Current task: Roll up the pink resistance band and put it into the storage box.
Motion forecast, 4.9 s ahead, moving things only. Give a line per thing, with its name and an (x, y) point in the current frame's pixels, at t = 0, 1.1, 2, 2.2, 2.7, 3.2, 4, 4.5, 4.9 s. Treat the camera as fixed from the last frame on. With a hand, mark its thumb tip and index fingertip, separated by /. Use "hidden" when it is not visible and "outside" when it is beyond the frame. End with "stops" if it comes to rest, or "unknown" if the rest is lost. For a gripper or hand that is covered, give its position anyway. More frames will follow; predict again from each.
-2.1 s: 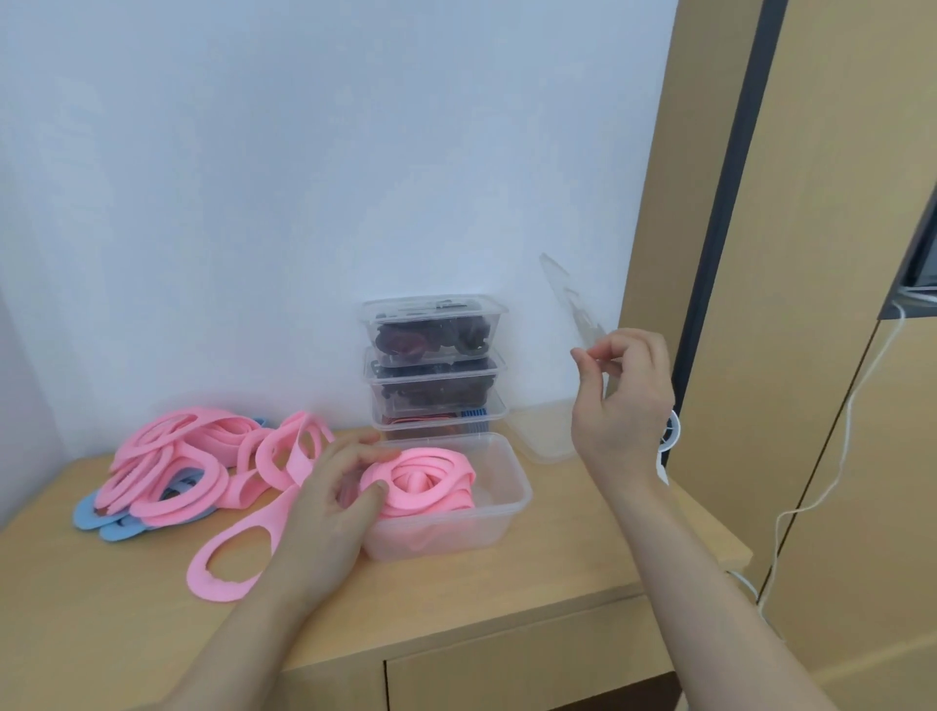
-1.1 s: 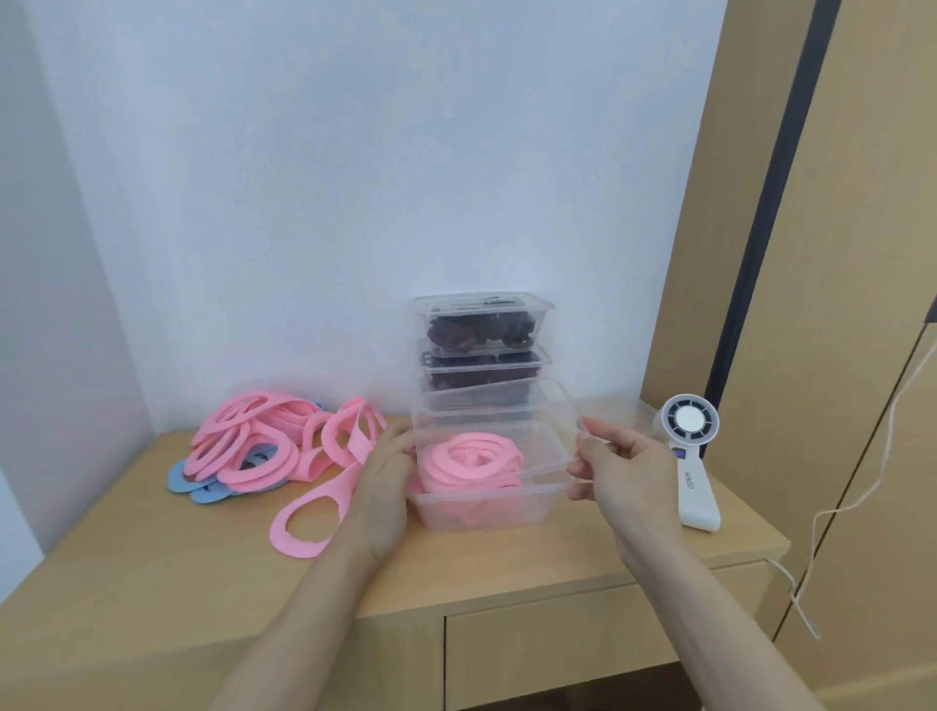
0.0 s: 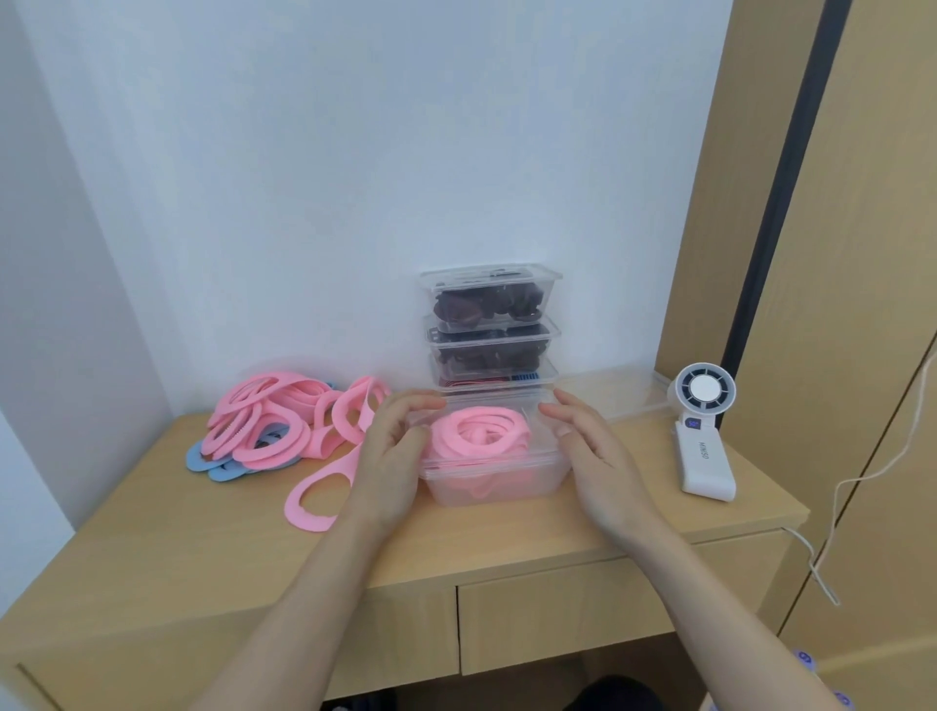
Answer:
left hand: (422, 436)/(448, 410) (436, 446)/(450, 417) (471, 454)/(447, 410) (473, 458)/(448, 413) (485, 471)/(445, 404) (477, 458)/(431, 394) (477, 470)/(425, 401) (471, 477)/(419, 397) (471, 479)/(412, 389)
right hand: (561, 432)/(536, 409) (547, 429)/(524, 401) (548, 442)/(528, 413) (543, 441)/(524, 409) (535, 465)/(523, 405) (539, 465)/(524, 404) (532, 449)/(518, 404) (530, 447)/(515, 398) (517, 438)/(511, 402)

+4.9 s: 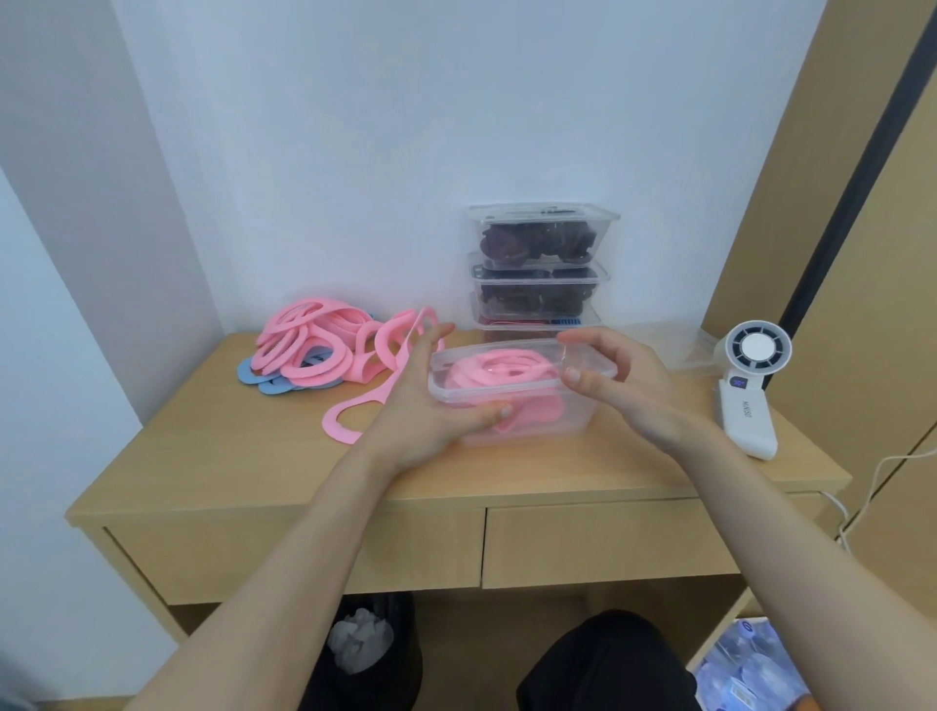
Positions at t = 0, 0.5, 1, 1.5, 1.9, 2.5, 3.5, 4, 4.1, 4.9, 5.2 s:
clear plastic lid: (520, 367) (521, 361) (519, 360) (515, 346) (536, 309) (578, 237) (555, 134) (557, 155) stops
clear box of rolled pink bands: (520, 394) (521, 387) (521, 384) (518, 368) (537, 335) (565, 279) (549, 168) (548, 186) stops
empty clear plastic box: (521, 424) (521, 426) (521, 425) (517, 421) (515, 409) (496, 406) stops
left hand: (509, 411)/(455, 321) (500, 397)/(457, 318) (503, 408)/(462, 324) (506, 410)/(458, 312) (506, 409)/(443, 299) (490, 306)/(481, 223) (503, 207)/(497, 133) (491, 132)/(502, 152) (491, 142)/(505, 159) (453, 160)/(444, 143) (332, 330)/(350, 321)
right hand: (559, 376)/(554, 342) (561, 362)/(555, 327) (561, 366)/(556, 318) (549, 348)/(554, 314) (578, 314)/(579, 288) (661, 234)/(624, 232) (603, 114)/(587, 124) (590, 151)/(583, 150) (592, 148)/(583, 151) (627, 149)/(635, 122) (514, 276)/(502, 266)

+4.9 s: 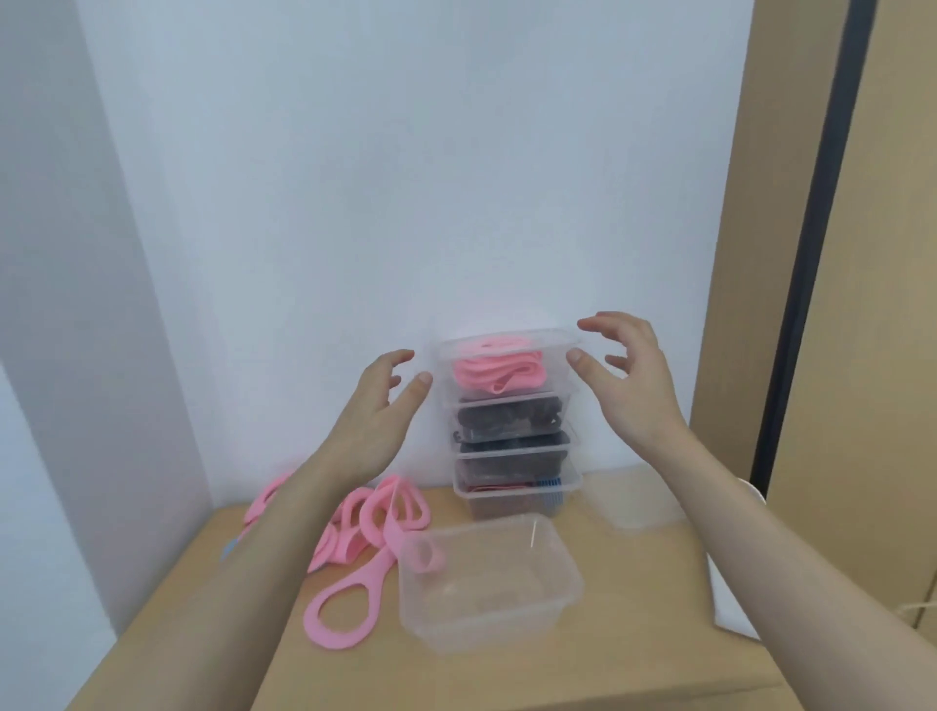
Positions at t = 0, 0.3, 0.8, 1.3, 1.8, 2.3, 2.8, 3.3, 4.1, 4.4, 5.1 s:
pink resistance band: (379, 564) (379, 564) (385, 564) (336, 523) (278, 477) (197, 530) (171, 528) (144, 531) (131, 478) (112, 560) (152, 592)
pink resistance band: hidden hidden (324, 545) (324, 545) (324, 545) (341, 551) (359, 530) (324, 488) (185, 547) (50, 644) (3, 709)
left hand: (421, 371)/(415, 349) (310, 537)/(326, 528) (333, 626)/(335, 576) (264, 572)/(275, 582) (181, 528)/(191, 538) (144, 428)/(148, 448) (73, 401)/(54, 433) (79, 402)/(79, 423) (31, 297)/(70, 296) outside/(21, 245) (4, 337)/(56, 342)
right hand: (572, 351)/(576, 327) (481, 477)/(469, 470) (393, 513)/(399, 517) (353, 503)/(360, 508) (309, 439)/(302, 453) (333, 507)/(334, 520) (390, 562)/(410, 540) (364, 423)/(349, 442) (200, 320)/(130, 303) (60, 166)/(0, 106) (36, 303)/outside

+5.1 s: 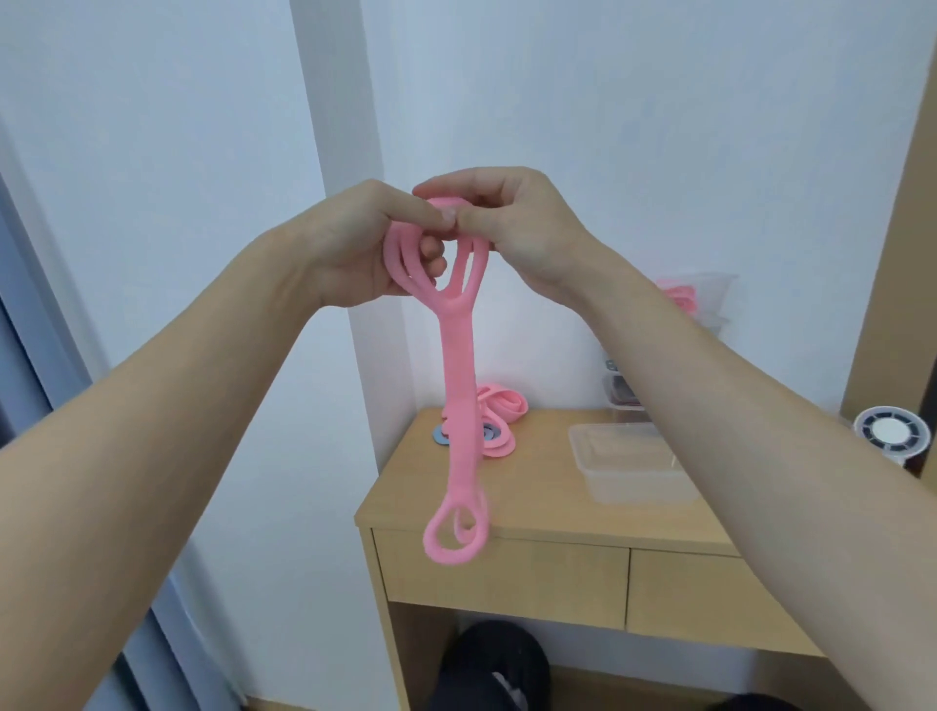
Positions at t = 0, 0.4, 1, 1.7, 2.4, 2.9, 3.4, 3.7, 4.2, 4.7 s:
pink resistance band: (467, 388) (430, 415) (377, 435) (402, 431) (429, 386) (477, 361) (507, 369) (523, 355) (526, 340) (502, 358)
pink resistance band: (460, 388) (417, 417) (363, 432) (394, 432) (445, 384) (467, 359) (545, 368) (538, 353) (555, 339) (528, 358)
pink resistance band: (501, 408) (501, 408) (475, 409) (478, 329) (507, 335) (528, 333) (548, 355) (579, 345) (580, 332) (551, 356)
left hand: (449, 234)/(465, 238) (405, 281)/(421, 287) (362, 309)/(363, 325) (392, 298)/(397, 315) (414, 211)/(405, 216) (452, 105)/(464, 183) (516, 165)/(538, 168) (530, 134)/(553, 143) (527, 128)/(556, 138) (510, 139)/(541, 145)
right hand: (449, 222)/(426, 203) (455, 265)/(446, 232) (494, 406)/(484, 396) (507, 245)/(500, 247) (487, 184)/(479, 194) (512, 184)/(502, 191) (543, 200)/(540, 198) (550, 216)/(569, 217) (532, 380)/(533, 380) (531, 443)/(508, 434)

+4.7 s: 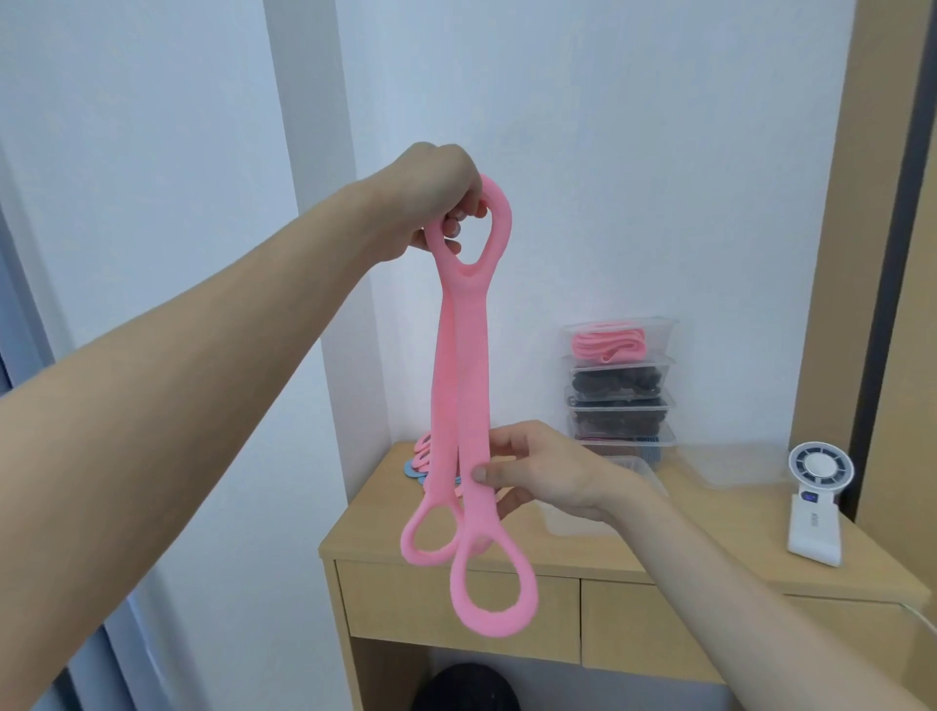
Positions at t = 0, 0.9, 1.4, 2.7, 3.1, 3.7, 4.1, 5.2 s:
pink resistance band: (445, 396) (468, 394) (457, 382) (548, 372) (485, 410) (438, 442) (476, 461) (488, 435)
pink resistance band: (466, 396) (465, 394) (462, 382) (548, 372) (485, 410) (438, 442) (476, 461) (488, 435)
pink resistance band: (474, 396) (467, 394) (467, 382) (548, 372) (485, 410) (438, 442) (476, 461) (488, 435)
left hand: (449, 210)/(475, 215) (430, 211)/(455, 219) (441, 208)/(462, 214) (479, 295)/(481, 301) (439, 271)/(453, 270) (404, 317)/(415, 316) (482, 430)/(478, 428) (489, 406)/(490, 392)
right hand: (474, 474)/(456, 465) (480, 489)/(471, 491) (475, 482)/(484, 458) (547, 406)/(548, 408) (494, 510)/(496, 513) (497, 583)/(487, 601) (489, 462)/(462, 502) (537, 496)/(542, 532)

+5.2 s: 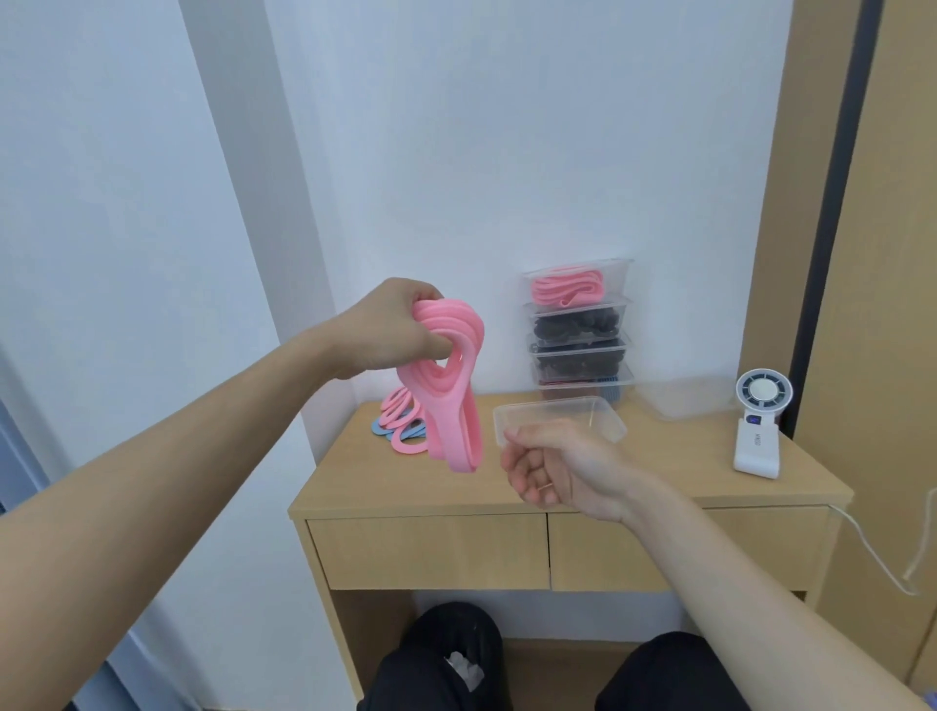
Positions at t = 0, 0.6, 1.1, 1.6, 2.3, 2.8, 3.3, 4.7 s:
pink resistance band: (447, 381) (481, 416) (498, 423) (495, 433) (505, 445) (492, 415) (488, 432) (499, 425)
pink resistance band: (447, 381) (481, 416) (498, 423) (495, 433) (505, 445) (492, 415) (488, 432) (499, 425)
pink resistance band: (447, 381) (481, 416) (498, 423) (495, 433) (505, 445) (492, 415) (488, 432) (499, 425)
left hand: (445, 352)/(446, 338) (475, 400)/(477, 399) (497, 406)/(496, 408) (494, 411)/(498, 420) (504, 420)/(510, 429) (489, 401)/(502, 411) (485, 420)/(497, 413) (503, 418)/(519, 401)
right hand: (499, 437)/(505, 470) (490, 400)/(444, 470) (505, 451)/(472, 461) (510, 459)/(479, 446) (521, 462)/(492, 468) (505, 405)/(493, 409) (499, 422)/(494, 407) (511, 409)/(502, 392)

